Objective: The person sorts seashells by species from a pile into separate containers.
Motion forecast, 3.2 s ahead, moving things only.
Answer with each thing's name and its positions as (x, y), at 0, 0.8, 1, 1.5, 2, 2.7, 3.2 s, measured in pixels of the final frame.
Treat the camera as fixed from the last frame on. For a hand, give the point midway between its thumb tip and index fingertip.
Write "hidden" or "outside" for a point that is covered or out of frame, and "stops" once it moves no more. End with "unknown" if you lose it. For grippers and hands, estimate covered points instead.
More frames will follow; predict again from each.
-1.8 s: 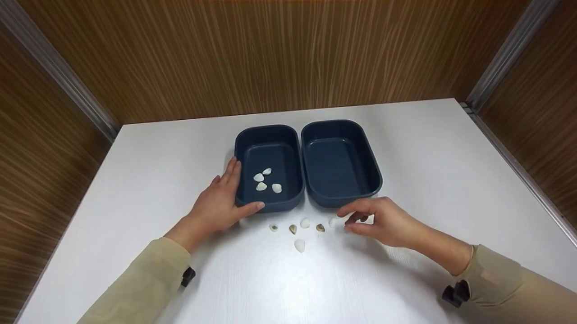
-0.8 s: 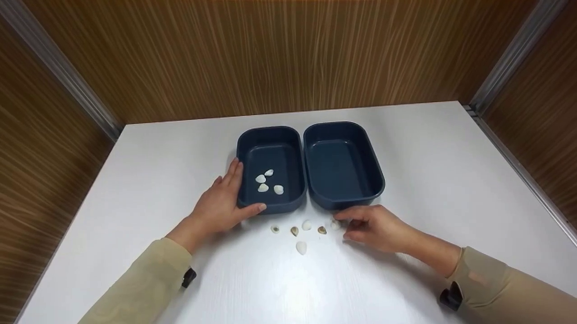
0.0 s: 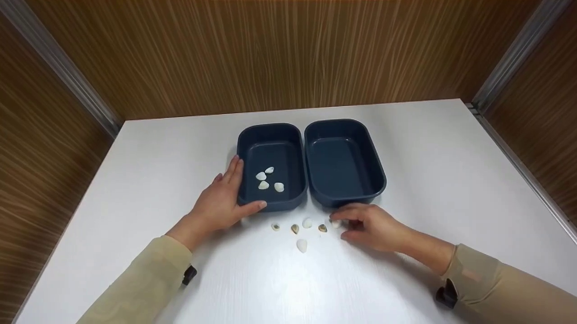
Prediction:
white round seashell: (335, 223) (339, 231) (339, 231) (340, 234) (341, 235) (322, 202) (297, 166)
right hand: (342, 225) (343, 230) (344, 231) (343, 235) (346, 236) (328, 202) (303, 168)

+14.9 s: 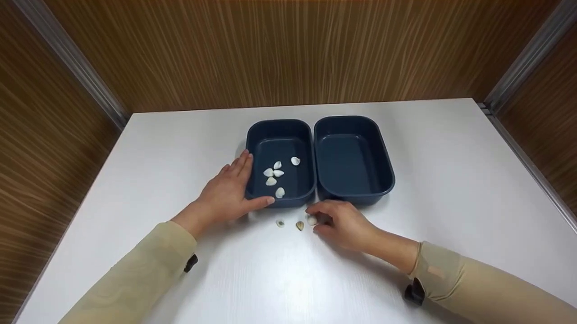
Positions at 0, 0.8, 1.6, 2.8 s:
white clam shell: (312, 220) (312, 226) (311, 228) (306, 181)
right hand: (317, 219) (317, 221) (315, 224) (310, 181)

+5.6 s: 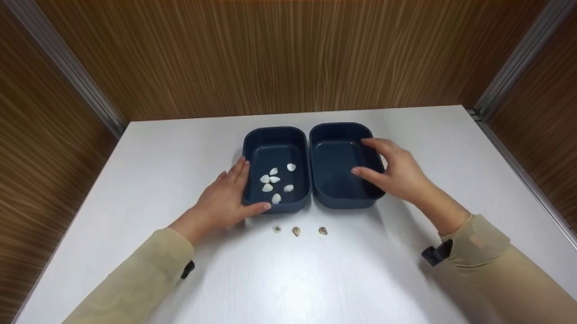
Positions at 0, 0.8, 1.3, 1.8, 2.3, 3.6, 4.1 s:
left hand: (262, 180) (262, 180) (262, 178) (262, 199) (277, 221) (283, 230) (283, 229)
right hand: (362, 154) (370, 171) (371, 170) unknown

